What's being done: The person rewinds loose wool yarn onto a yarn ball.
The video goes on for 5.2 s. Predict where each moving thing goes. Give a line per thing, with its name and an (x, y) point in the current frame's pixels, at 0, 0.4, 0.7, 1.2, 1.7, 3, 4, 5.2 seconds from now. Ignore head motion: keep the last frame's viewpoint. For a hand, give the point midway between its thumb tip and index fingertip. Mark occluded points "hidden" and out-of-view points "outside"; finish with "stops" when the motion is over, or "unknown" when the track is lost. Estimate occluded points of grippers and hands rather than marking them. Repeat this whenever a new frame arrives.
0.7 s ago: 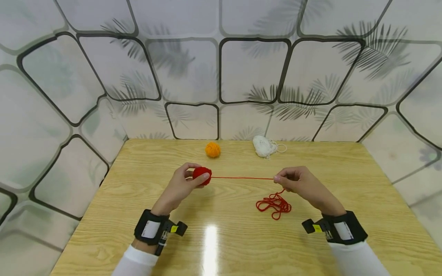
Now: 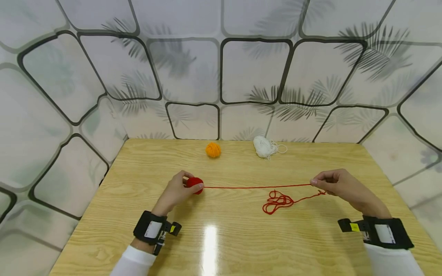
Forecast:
left hand: (197, 182) (197, 187) (197, 185) (231, 182) (253, 198) (207, 158) (197, 168) (304, 180)
right hand: (311, 183) (302, 192) (289, 203) (282, 199) (258, 201) (317, 165) (340, 168) (298, 169)

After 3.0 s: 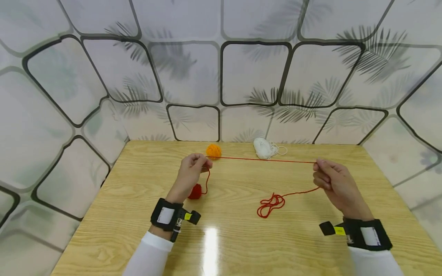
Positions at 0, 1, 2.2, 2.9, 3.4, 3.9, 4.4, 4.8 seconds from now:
left hand: (207, 159) (198, 169) (304, 181) (273, 188) (233, 186) (234, 187) (237, 178) (246, 179)
right hand: (316, 166) (339, 170) (298, 170) (317, 183) (328, 193) (303, 185) (250, 201) (244, 215)

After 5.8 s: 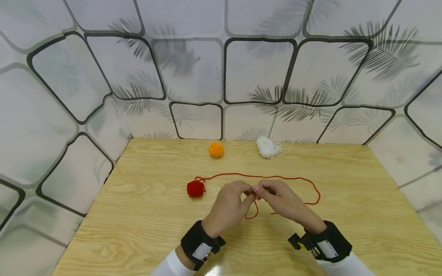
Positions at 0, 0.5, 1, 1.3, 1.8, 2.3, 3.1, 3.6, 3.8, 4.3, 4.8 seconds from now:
red yarn ball: (195, 189) (195, 189) (195, 189) (195, 189) (195, 189) (195, 189) (195, 189) (195, 189) (196, 186) (195, 178) (197, 168)
left hand: (257, 194) (237, 190) (222, 193) (218, 196) (216, 220) (203, 191) (218, 186) (198, 173) (198, 179) (201, 179) (204, 163)
right hand: (255, 193) (287, 188) (333, 198) (338, 210) (321, 232) (277, 201) (252, 193) (212, 183) (201, 185) (199, 180) (221, 171)

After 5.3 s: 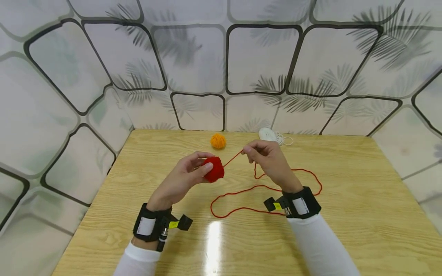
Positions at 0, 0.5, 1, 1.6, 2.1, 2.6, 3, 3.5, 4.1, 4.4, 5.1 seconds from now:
red yarn ball: (213, 169) (236, 187) (230, 147) (220, 138) (233, 163) (244, 186) (245, 182) (230, 163) (244, 188) (247, 191) (231, 169)
left hand: (214, 163) (234, 178) (226, 146) (221, 137) (236, 161) (248, 183) (246, 175) (238, 164) (247, 183) (247, 182) (237, 169)
right hand: (244, 152) (239, 147) (234, 162) (237, 182) (252, 167) (253, 141) (242, 159) (238, 195) (254, 158) (249, 152) (236, 187)

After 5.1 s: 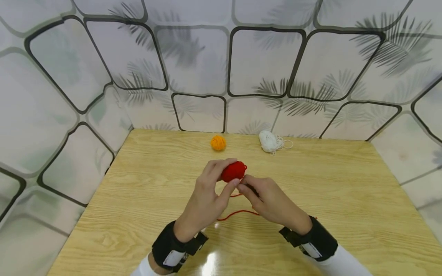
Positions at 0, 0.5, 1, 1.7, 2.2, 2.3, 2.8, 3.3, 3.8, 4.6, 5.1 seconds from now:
red yarn ball: (233, 172) (242, 191) (252, 200) (238, 178) (237, 177) (234, 176) (252, 199) (247, 192) (233, 174) (258, 209) (244, 184)
left hand: (238, 171) (247, 190) (248, 188) (242, 177) (239, 178) (239, 178) (254, 200) (245, 185) (238, 175) (258, 208) (244, 180)
right hand: (237, 190) (250, 170) (243, 162) (237, 186) (238, 206) (241, 207) (252, 166) (244, 174) (243, 203) (253, 168) (244, 182)

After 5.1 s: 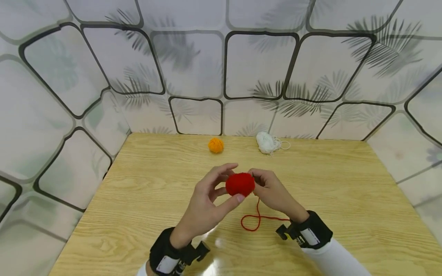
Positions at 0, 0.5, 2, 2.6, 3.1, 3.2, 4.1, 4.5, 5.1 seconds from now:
red yarn ball: (240, 185) (226, 172) (236, 183) (234, 186) (249, 207) (249, 204) (229, 184) (242, 206) (245, 202)
left hand: (241, 181) (231, 173) (238, 182) (237, 187) (248, 205) (246, 198) (232, 185) (244, 206) (243, 197)
right hand: (242, 183) (241, 210) (240, 194) (249, 203) (249, 179) (246, 180) (240, 207) (248, 192) (244, 182)

